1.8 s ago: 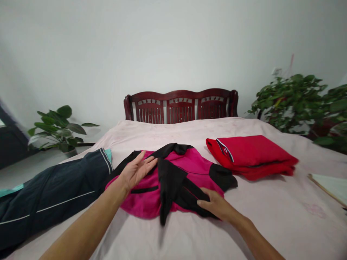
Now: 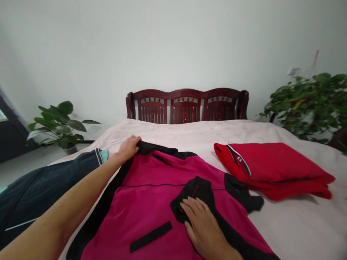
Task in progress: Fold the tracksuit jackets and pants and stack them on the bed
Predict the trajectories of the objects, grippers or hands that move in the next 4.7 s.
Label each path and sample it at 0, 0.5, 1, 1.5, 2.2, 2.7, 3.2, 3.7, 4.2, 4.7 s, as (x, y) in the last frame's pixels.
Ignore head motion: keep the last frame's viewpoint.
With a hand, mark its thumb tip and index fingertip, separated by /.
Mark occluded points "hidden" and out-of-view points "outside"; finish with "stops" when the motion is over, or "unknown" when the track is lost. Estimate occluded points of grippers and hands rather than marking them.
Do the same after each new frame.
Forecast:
pink and black tracksuit jacket: (165, 200) (168, 197) (166, 196) (164, 192) (165, 199) (173, 198) (174, 196) (174, 196) (170, 198) (169, 198)
left hand: (136, 151)/(141, 144) (157, 172)/(158, 165) (146, 171)/(145, 163) (146, 169)/(143, 161) (122, 180)/(121, 171) (126, 201)/(131, 192) (117, 199)/(121, 188) (111, 192)/(114, 194) (110, 194)/(110, 197) unknown

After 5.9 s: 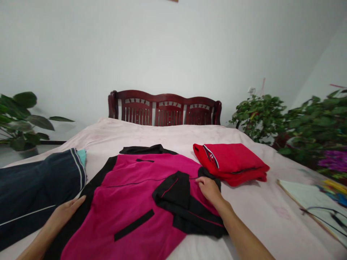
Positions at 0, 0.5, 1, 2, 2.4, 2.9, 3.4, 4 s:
pink and black tracksuit jacket: (146, 195) (149, 194) (153, 197) (153, 199) (151, 199) (149, 196) (151, 193) (152, 189)
right hand: (201, 182)/(195, 180) (201, 177)/(206, 177) (206, 179)/(206, 176) (192, 205)/(189, 194) (222, 185)/(226, 181) (205, 201)/(199, 203) (207, 189)/(206, 188) (198, 176)/(196, 171)

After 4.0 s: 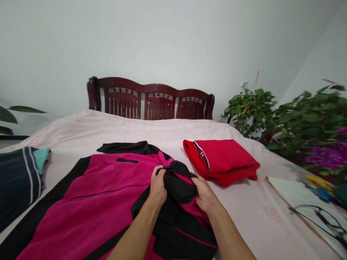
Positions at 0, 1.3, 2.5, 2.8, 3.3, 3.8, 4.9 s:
pink and black tracksuit jacket: (127, 199) (127, 196) (131, 195) (128, 198) (127, 207) (127, 211) (125, 216)
left hand: (167, 167)/(164, 168) (166, 171)/(163, 156) (178, 196)/(184, 187) (166, 182)/(172, 177) (110, 212)/(113, 197) (78, 242)/(87, 217) (134, 201)/(135, 201)
right hand: (186, 179)/(184, 173) (191, 186)/(191, 184) (191, 182)/(189, 171) (194, 183)/(193, 174) (194, 186)/(195, 176) (161, 221)/(168, 198) (180, 216)/(172, 202)

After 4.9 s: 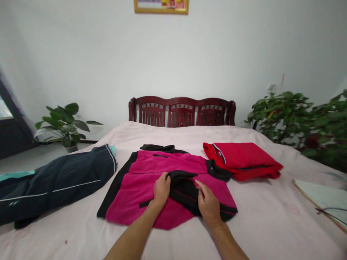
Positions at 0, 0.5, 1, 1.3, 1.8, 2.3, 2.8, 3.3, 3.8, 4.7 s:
pink and black tracksuit jacket: (165, 185) (165, 186) (166, 185) (166, 184) (167, 178) (170, 176) (169, 176) (169, 176) (170, 176) (168, 172)
left hand: (170, 177)/(170, 178) (175, 187)/(175, 183) (92, 222)/(114, 202) (105, 217)/(117, 202) (112, 193)/(116, 188) unknown
right hand: (201, 190)/(195, 181) (185, 194)/(184, 178) (224, 183)/(221, 179) (210, 187)/(210, 182) (215, 172)/(216, 166) (212, 178)/(213, 174) (213, 177)/(212, 176) (213, 177)/(212, 177) (211, 180)/(212, 175) (203, 194)/(196, 185)

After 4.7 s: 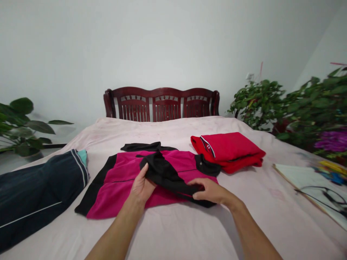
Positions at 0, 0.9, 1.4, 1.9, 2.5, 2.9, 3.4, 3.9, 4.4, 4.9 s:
left hand: (150, 165)/(153, 157) (97, 187)/(100, 178) (85, 190)/(91, 181) (88, 194)/(92, 183) (94, 195)/(94, 186) (90, 193)/(85, 186) (87, 194)/(83, 187) (118, 202)/(123, 190) (116, 206)/(123, 199) (124, 201)/(125, 186)
right hand: (194, 198)/(186, 187) (200, 190)/(195, 178) (191, 185)/(189, 188) (180, 183)/(180, 182) (186, 173)/(186, 178) (192, 175)/(194, 179) (194, 175)/(199, 181) (203, 175)/(207, 185) (203, 178)/(206, 182) (177, 181)/(175, 172)

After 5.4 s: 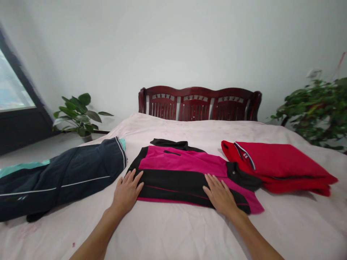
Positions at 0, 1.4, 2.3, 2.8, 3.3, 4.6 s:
pink and black tracksuit jacket: (186, 177) (174, 191) stops
left hand: (141, 183)/(143, 172) (116, 188)/(113, 179) (138, 177)/(137, 181) (153, 174)/(157, 165) (144, 161)/(149, 157) (171, 177)/(173, 166)
right hand: (204, 188)/(203, 176) (218, 192)/(218, 189) (207, 195)/(205, 186) (188, 171)/(187, 164) (198, 159)/(196, 160) (191, 148)/(193, 148)

